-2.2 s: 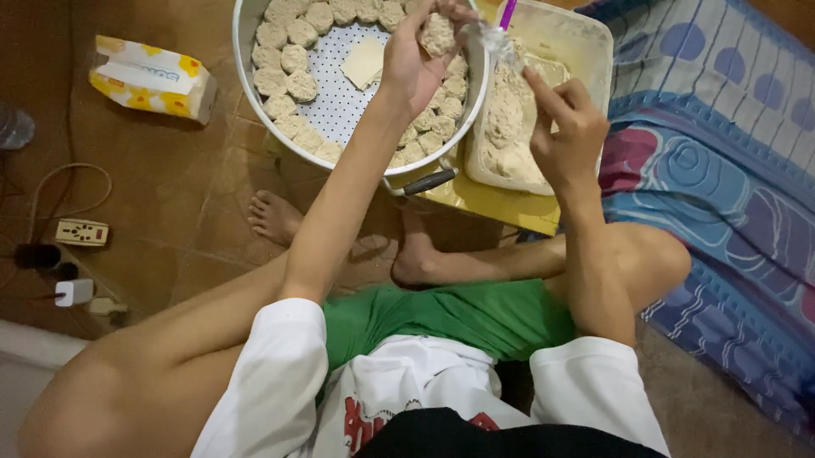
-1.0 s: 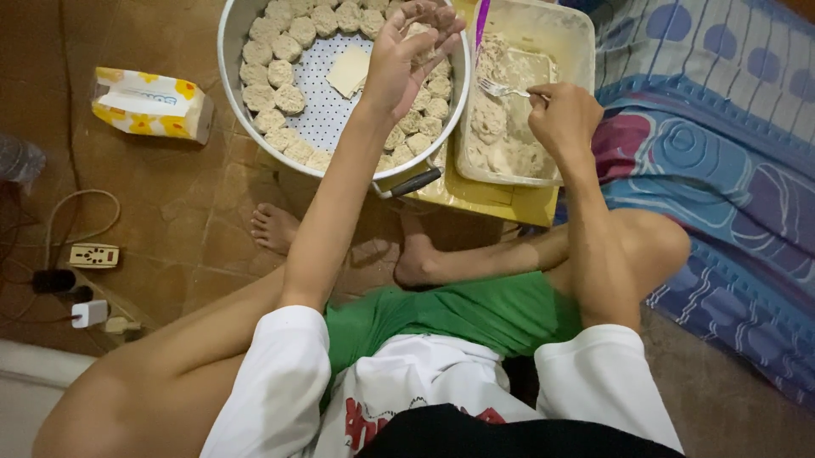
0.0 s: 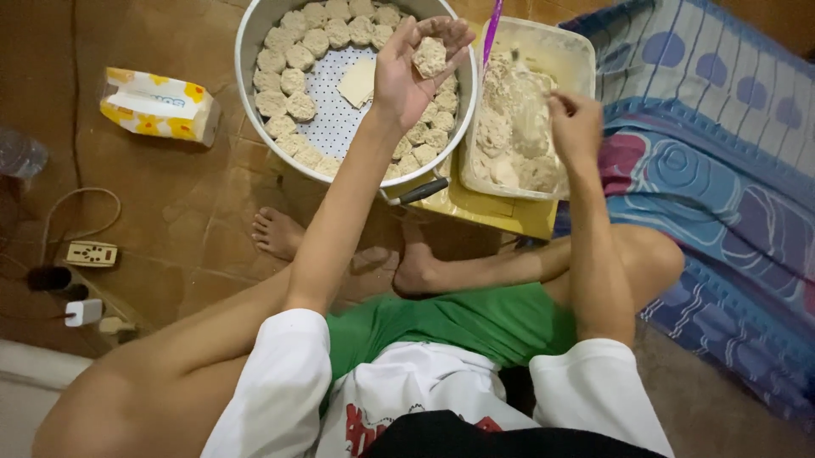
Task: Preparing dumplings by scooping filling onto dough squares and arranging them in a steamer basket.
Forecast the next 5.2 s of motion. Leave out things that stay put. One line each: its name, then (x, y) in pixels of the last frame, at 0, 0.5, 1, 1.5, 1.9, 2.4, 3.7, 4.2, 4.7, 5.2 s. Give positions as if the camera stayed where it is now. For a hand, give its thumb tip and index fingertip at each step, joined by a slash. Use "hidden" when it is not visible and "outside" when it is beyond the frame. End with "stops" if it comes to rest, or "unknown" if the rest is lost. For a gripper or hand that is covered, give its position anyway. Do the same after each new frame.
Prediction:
metal fork: (540, 84) (479, 80) (472, 87) (466, 92) (463, 96) (455, 106) (466, 91) (464, 94) (490, 82) (467, 87)
round filled dumpling: (429, 56) (433, 58) (438, 60) (429, 59) (421, 59) (410, 63) (418, 49) stops
left hand: (415, 20)/(444, 22) (421, 20)/(457, 20) (443, 41)/(453, 19) (418, 16)/(446, 22) (394, 15)/(428, 35) (366, 26)/(404, 48) (410, 27)/(421, 23) (407, 27)/(421, 17) (419, 29)/(436, 21) (421, 29)/(434, 26)
right hand: (551, 98)/(547, 90) (507, 111)/(488, 88) (508, 120)/(483, 95) (500, 124)/(473, 98) (500, 125)/(473, 102) (490, 130)/(462, 112) (499, 126)/(475, 100) (499, 129)/(473, 101) (524, 109)/(499, 90) (501, 123)/(474, 93)

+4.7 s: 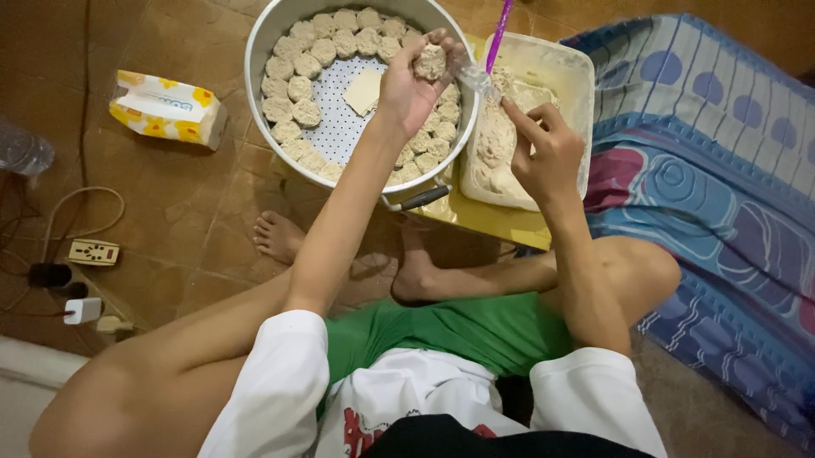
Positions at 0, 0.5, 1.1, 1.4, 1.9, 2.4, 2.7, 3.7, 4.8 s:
metal fork: (494, 93) (471, 97) (479, 94) (479, 94) (483, 89) (496, 88) (472, 108) (533, 127) (530, 130)
left hand: (426, 41)/(443, 33) (428, 40)/(440, 38) (427, 41)/(437, 38) (430, 41)/(442, 39) (427, 40)/(439, 36) (425, 41)/(443, 31) (419, 30)/(441, 27) (442, 60)/(438, 28) (436, 48)/(445, 37)
right hand: (526, 120)/(502, 101) (503, 133)/(478, 103) (509, 134)/(485, 105) (505, 134)/(483, 103) (510, 128)/(493, 100) (522, 124)/(503, 99) (507, 138)/(482, 115) (560, 138)/(542, 126) (554, 135)/(546, 133)

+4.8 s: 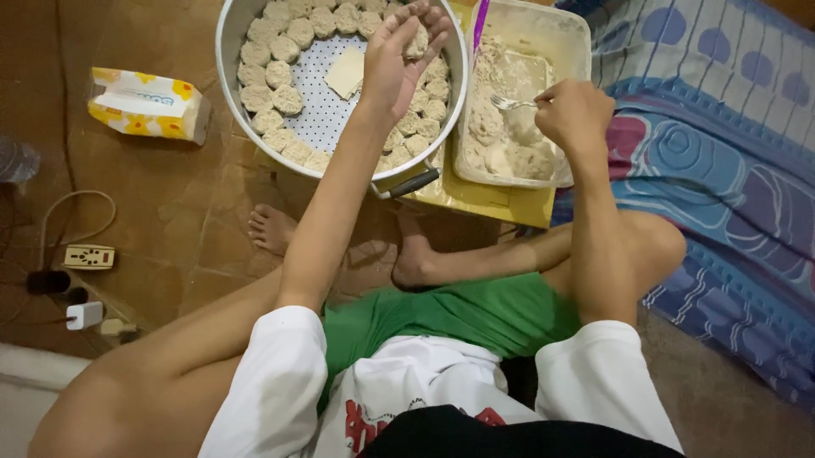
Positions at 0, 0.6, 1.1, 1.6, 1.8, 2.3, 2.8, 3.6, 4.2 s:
metal fork: (523, 103) (522, 103) (535, 92) (474, 55) (463, 64) (493, 59) (460, 78) (460, 80) (474, 69)
left hand: (416, 21)/(425, 8) (418, 21)/(430, 8) (402, 7)/(428, 9) (417, 8)/(445, 4) (430, 19)/outside (425, 27)/outside (407, 7)/(433, 13) outside/(425, 18) (408, 9)/(427, 9)
right hand: (549, 107)/(540, 105) (540, 102)/(530, 108) (539, 89)/(537, 99) (502, 84)/(486, 67) (491, 98)/(472, 72) (515, 88)/(504, 68) (492, 104)/(471, 82) (494, 110)/(469, 87) (507, 97)/(484, 78)

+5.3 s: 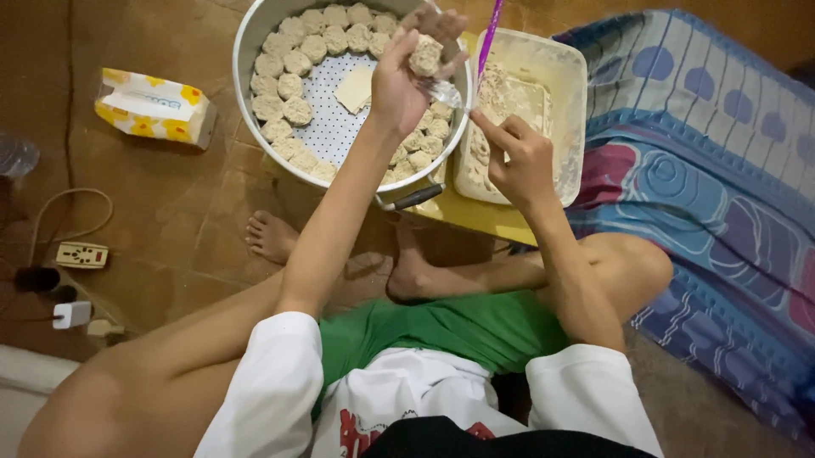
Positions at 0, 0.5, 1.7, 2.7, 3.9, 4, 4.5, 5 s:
metal fork: (465, 108) (477, 101) (475, 89) (481, 90) (463, 102) (465, 99) (469, 92) (466, 98)
left hand: (420, 35)/(431, 7) (406, 24)/(428, 33) (424, 36)/(446, 38) (416, 29)/(442, 20) (400, 25)/(418, 23) (404, 23)/(427, 15) (408, 31)/(424, 33) (418, 39)/(428, 41)
right hand: (495, 133)/(472, 113) (510, 126)/(488, 109) (503, 127)/(484, 99) (514, 123)/(490, 99) (489, 132)/(471, 109) (495, 132)/(473, 103) stops

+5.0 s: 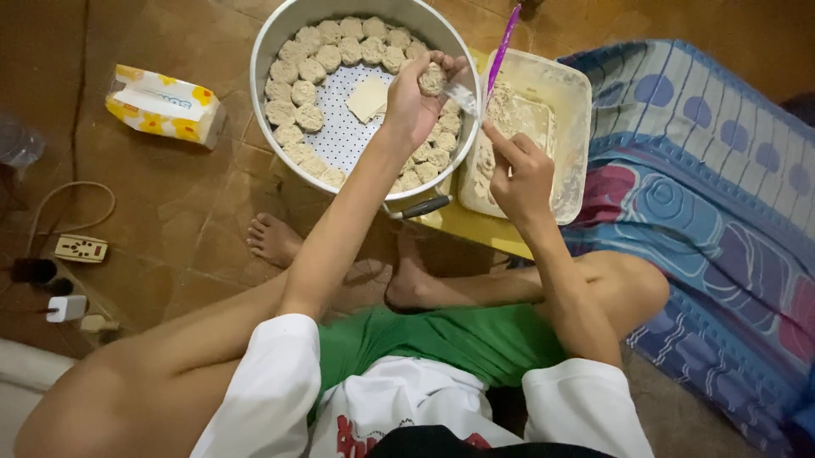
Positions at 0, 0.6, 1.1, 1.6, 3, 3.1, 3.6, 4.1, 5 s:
metal fork: (476, 114) (482, 112) (495, 103) (467, 114) (473, 113) (477, 113) (478, 114) (507, 98) (486, 113)
round filled dumpling: (430, 79) (430, 79) (440, 78) (435, 84) (435, 87) (436, 88) (439, 83) (398, 69) (375, 162)
left hand: (433, 55)/(443, 58) (429, 53)/(438, 58) (437, 51)/(453, 55) (436, 61)/(448, 68) (433, 62)/(451, 68) (441, 64)/(454, 71) (445, 57)/(460, 67) (389, 88)/(407, 57) (363, 158)/(372, 153)
right hand: (505, 151)/(485, 123) (505, 146)/(491, 122) (516, 137)/(503, 113) (496, 150)/(475, 122) (500, 151)/(481, 124) (505, 149)/(486, 123) (509, 145)/(488, 124) (527, 128)/(514, 110) (508, 137)/(495, 120)

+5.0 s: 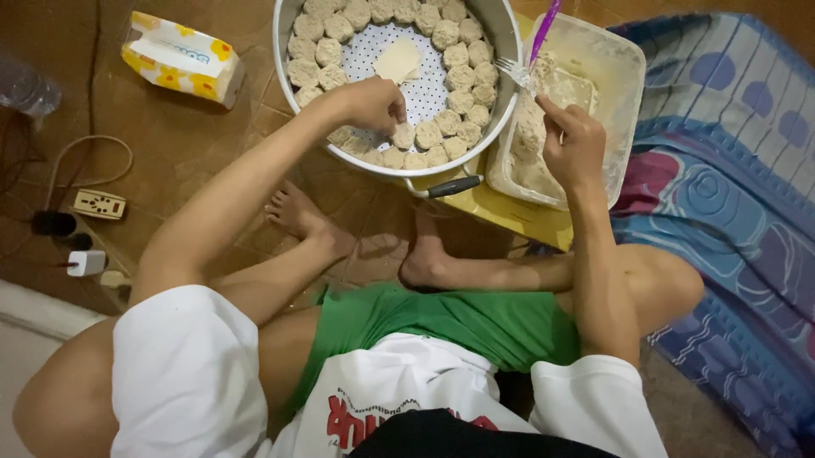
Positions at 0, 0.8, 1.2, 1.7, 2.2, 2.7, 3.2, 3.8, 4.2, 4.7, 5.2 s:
metal fork: (530, 88) (530, 94) (533, 92) (535, 89) (577, 132) (576, 116) (563, 110) (564, 108) (591, 84) (511, 93) (520, 95)
pale dough square: (399, 60) (399, 60) (399, 60) (409, 62) outside (491, 13) (496, 36) (499, 58) (496, 72) (499, 70) (488, 64)
left hand: (391, 131)/(401, 126) (386, 129)/(406, 125) (411, 91)/(392, 73) (389, 51)/(392, 65) outside outside (489, 2)/outside (494, 33)/(504, 15) (489, 43)/(503, 26) (488, 36)/(515, 28) (481, 49)/(496, 16)
right hand: (550, 117)/(538, 96) (549, 118)/(538, 99) (550, 118)/(540, 99) (554, 119)/(543, 97) (599, 147)/(585, 134) (595, 126)/(588, 138) (576, 114)/(576, 111) (578, 113)/(573, 110) (600, 101)/(600, 94) (537, 133)/(525, 104) (549, 128)/(533, 106)

